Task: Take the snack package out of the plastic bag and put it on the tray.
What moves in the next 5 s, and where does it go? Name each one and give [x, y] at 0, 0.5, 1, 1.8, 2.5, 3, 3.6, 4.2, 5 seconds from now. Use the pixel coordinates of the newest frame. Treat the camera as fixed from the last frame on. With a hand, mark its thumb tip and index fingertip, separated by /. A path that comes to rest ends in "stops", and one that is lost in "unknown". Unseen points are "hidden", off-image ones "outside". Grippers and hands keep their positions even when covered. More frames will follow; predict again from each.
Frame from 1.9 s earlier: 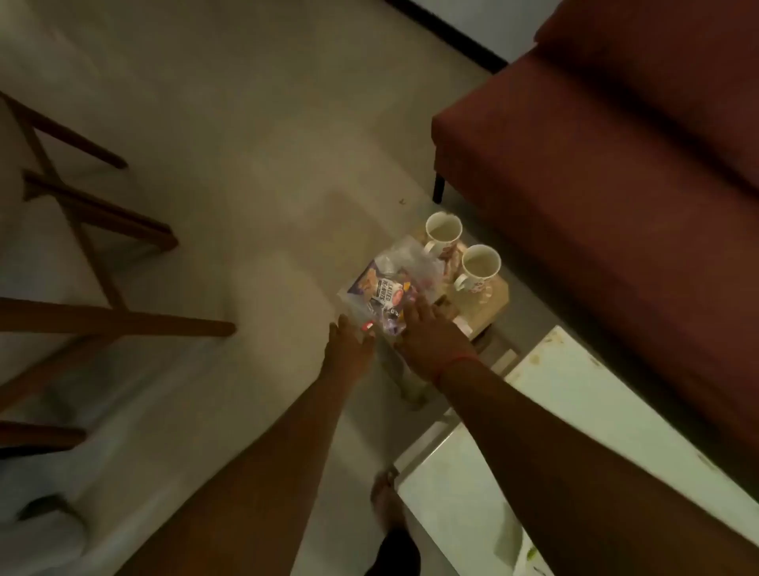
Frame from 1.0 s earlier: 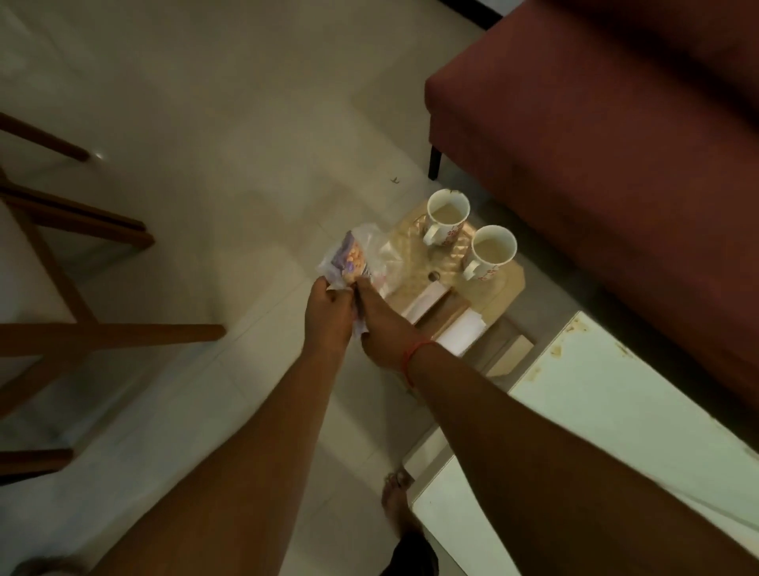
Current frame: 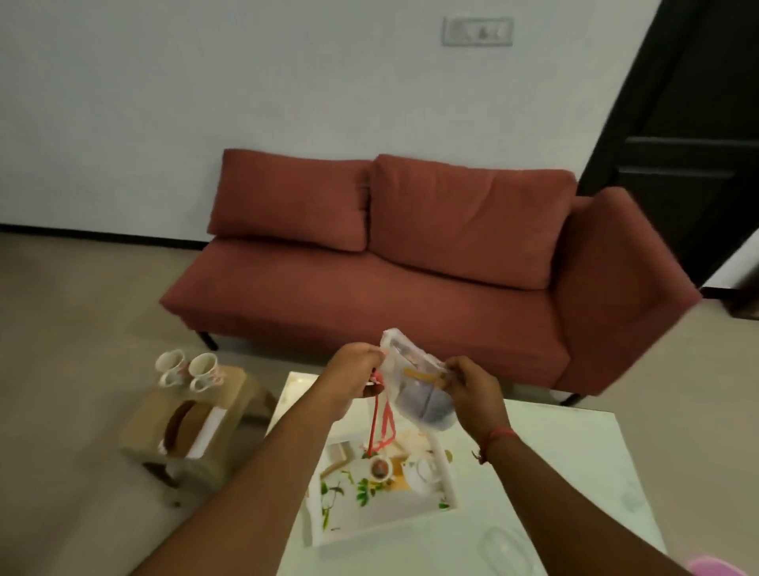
clear zip bag with red seal: [413, 382] [422, 388] [383, 384] [393, 343] [408, 340] [420, 309] [374, 358] [394, 359] [395, 371]
red and yellow snack packet: [427, 379] [444, 397] [422, 417] [404, 367] [421, 379] [435, 346] hidden hidden [385, 390]
salted peanuts packet: [417, 400] [421, 406] [380, 413] [365, 358] [379, 366] [400, 341] [322, 376] [383, 344] [374, 359]
left hand: [381, 357]/[392, 363] [429, 330]/[428, 335] [403, 285]/[394, 304] [418, 278]/[424, 272] [387, 276]/[387, 281] [333, 276]/[334, 279] [359, 272]/[361, 274] [360, 256]/[364, 259] [377, 254]/[380, 257]
right hand: [450, 385]/[439, 377] [461, 356]/[461, 319] [422, 318]/[412, 317] [427, 282]/[421, 281] [450, 276]/[444, 278] [509, 244]/[503, 243] [429, 283]/[425, 276] [399, 299]/[397, 309] [387, 308]/[394, 309]

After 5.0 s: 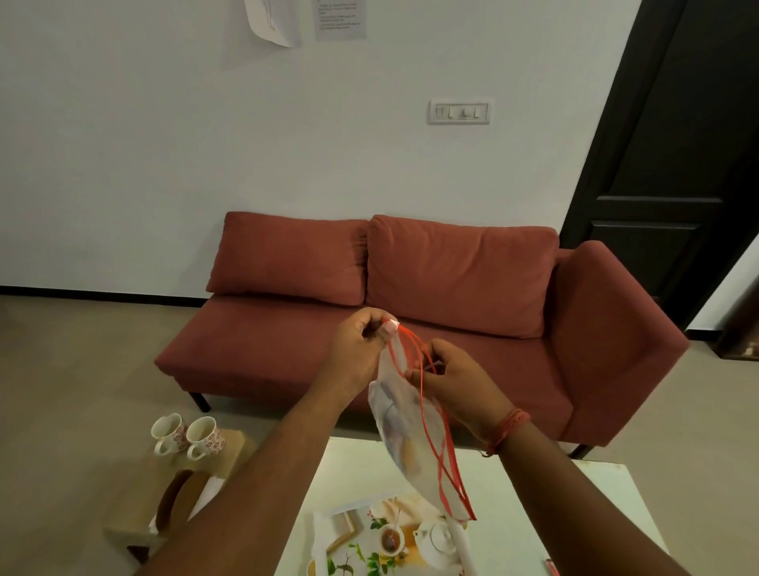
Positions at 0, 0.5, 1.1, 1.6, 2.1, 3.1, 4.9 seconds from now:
clear zip bag with red seal: [417, 433] [419, 451] [411, 431] [400, 438] [405, 420] [422, 440] [372, 410]
red and yellow snack packet: [409, 454] [421, 489] [414, 462] [409, 470] [410, 451] hidden hidden
salted peanuts packet: [396, 422] hidden hidden hidden [408, 400] hidden [412, 429]
left hand: [394, 319]/[397, 322] [434, 341]/[386, 320] [423, 333]/[428, 333] [423, 356]/[405, 325] [352, 362]/[365, 356] [424, 366]/[440, 367] [304, 398]/[309, 399]
right hand: [406, 370]/[412, 371] [429, 351]/[426, 355] [417, 347]/[413, 351] [431, 349]/[423, 350] [438, 364]/[425, 350] [409, 446]/[406, 431] [434, 415]/[422, 394]

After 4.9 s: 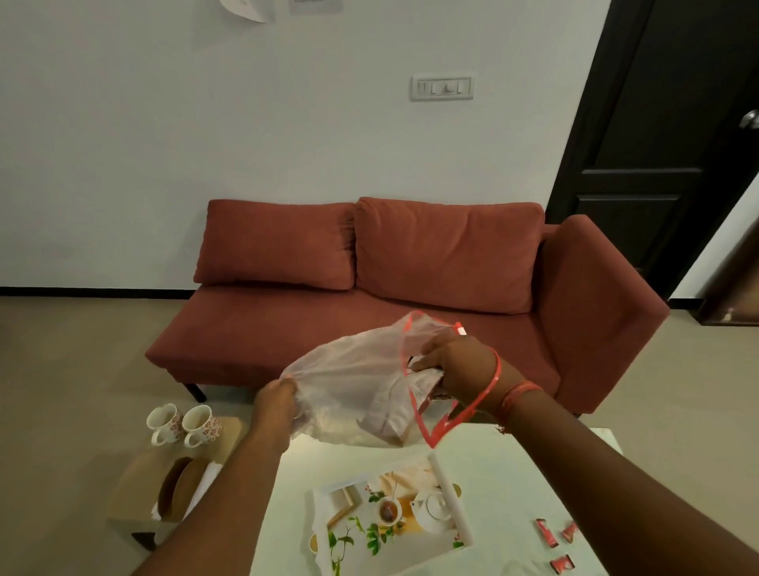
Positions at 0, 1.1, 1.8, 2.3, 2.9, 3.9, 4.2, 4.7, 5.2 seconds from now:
clear zip bag with red seal: [362, 386] [429, 440] [403, 416] [388, 431] [385, 433] [362, 437] [348, 485] [338, 521] [378, 517]
red and yellow snack packet: hidden hidden hidden hidden hidden [460, 340] [442, 411] [418, 504] [430, 516]
salted peanuts packet: [401, 401] hidden [399, 393] [396, 425] [411, 413] [457, 376] [425, 488] [389, 559] [389, 559]
left hand: [295, 379]/[300, 380] [443, 357]/[438, 364] [381, 347]/[380, 363] [389, 358]/[390, 366] [369, 347]/[370, 365] [327, 415]/[329, 435] [323, 466]/[326, 488] [317, 506]/[318, 521] [362, 484]/[357, 506]
right hand: [421, 387]/[409, 368] [438, 393]/[443, 393] [427, 379]/[418, 379] [417, 391]/[399, 387] [432, 390]/[415, 372] [479, 374]/[475, 368] [435, 479]/[437, 481] [411, 512]/[411, 512] [406, 513]/[411, 462]

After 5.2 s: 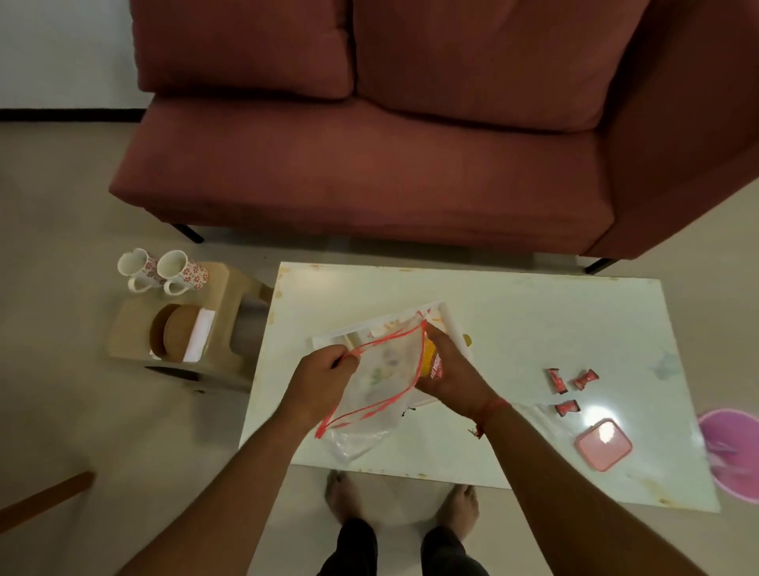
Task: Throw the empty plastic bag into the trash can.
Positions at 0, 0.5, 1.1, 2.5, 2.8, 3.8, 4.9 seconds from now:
clear zip bag with red seal: [374, 386] [475, 327] [499, 290] [470, 263] [557, 295] outside outside
left hand: [353, 353]/[346, 377] [357, 274]/[400, 288] [383, 258]/[400, 236] [418, 235]/[426, 189] [468, 213]/[480, 208] outside [642, 401]/[641, 378]
right hand: [408, 381]/[417, 325] [530, 248]/[534, 249] [612, 277]/[588, 233] [542, 234]/[507, 222] [666, 277]/[669, 272] outside [712, 414]/[708, 401]

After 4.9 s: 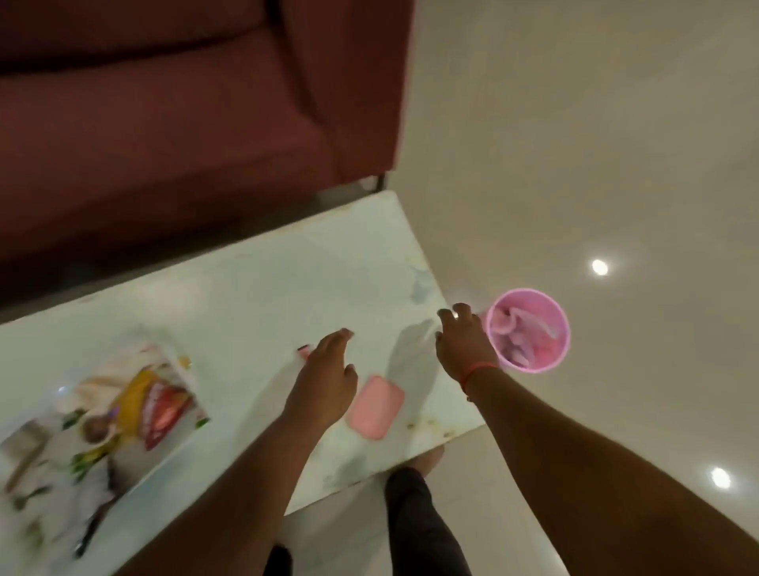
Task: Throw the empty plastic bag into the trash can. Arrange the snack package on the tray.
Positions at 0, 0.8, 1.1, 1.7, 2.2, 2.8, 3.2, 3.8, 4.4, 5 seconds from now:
red and yellow snack packet: [151, 407] [139, 403] [130, 384] [132, 356] stops
salted peanuts packet: [90, 513] [90, 513] [90, 513] [90, 513] [76, 492] [143, 414] [154, 402] [148, 430] [165, 408] [151, 417]
left hand: [348, 367]/[348, 334] [45, 478]/[46, 436] [102, 429]/[98, 400] [93, 412]/[97, 392] [47, 506]/[67, 490] [83, 443]/[95, 432] [144, 430]/[157, 415] [121, 438]/[131, 429] [125, 427]/[127, 416] [95, 452]/[84, 436]
right hand: [443, 332]/[443, 316] [129, 423]/[152, 396] [119, 393]/[112, 373] [135, 370]/[124, 346] [45, 519]/[78, 474] [134, 406]/[155, 407] [152, 389]/[187, 383] [138, 464]/[146, 468] [181, 390]/[174, 389] [152, 408]/[163, 393]

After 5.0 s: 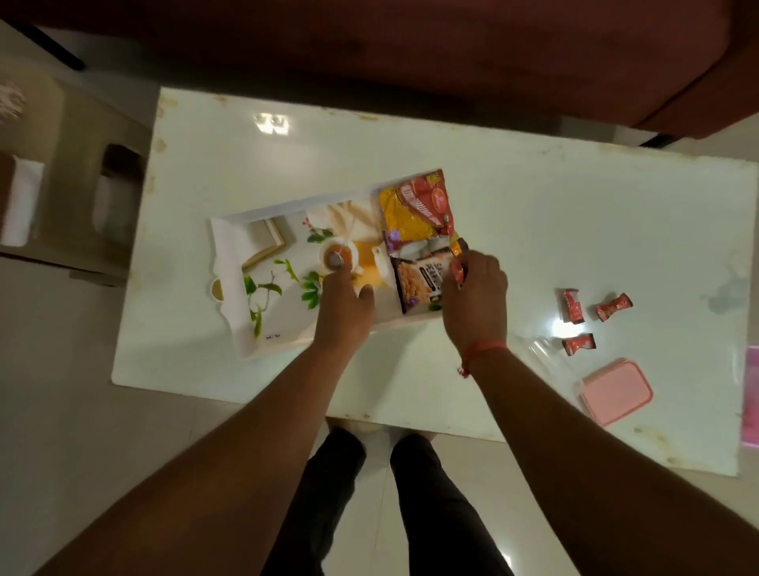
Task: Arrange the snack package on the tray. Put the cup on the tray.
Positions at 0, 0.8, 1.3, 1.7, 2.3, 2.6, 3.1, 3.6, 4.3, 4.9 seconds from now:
salted peanuts packet: [427, 279] hidden hidden hidden [413, 271] stops
white mug with red pattern: hidden outside outside outside [212, 96] [316, 195] [333, 214] [321, 211] stops
white mug with red pattern: [9, 101] [9, 101] outside [15, 68] [298, 197] [340, 267] [343, 277] [341, 279] [346, 283] [350, 283]
left hand: [366, 283]/[352, 260] outside outside outside [236, 141]/[246, 76] [321, 231]/[342, 178] [330, 243]/[357, 197] [259, 224]/[255, 195] [308, 292]/[317, 279] [289, 224]/[298, 220]
right hand: [451, 273]/[458, 263] outside/[1, 148] outside outside [267, 219]/[269, 155] [320, 292]/[325, 239] [326, 305]/[335, 254] [330, 310]/[341, 249] [326, 317]/[351, 250] [329, 241]/[323, 172]

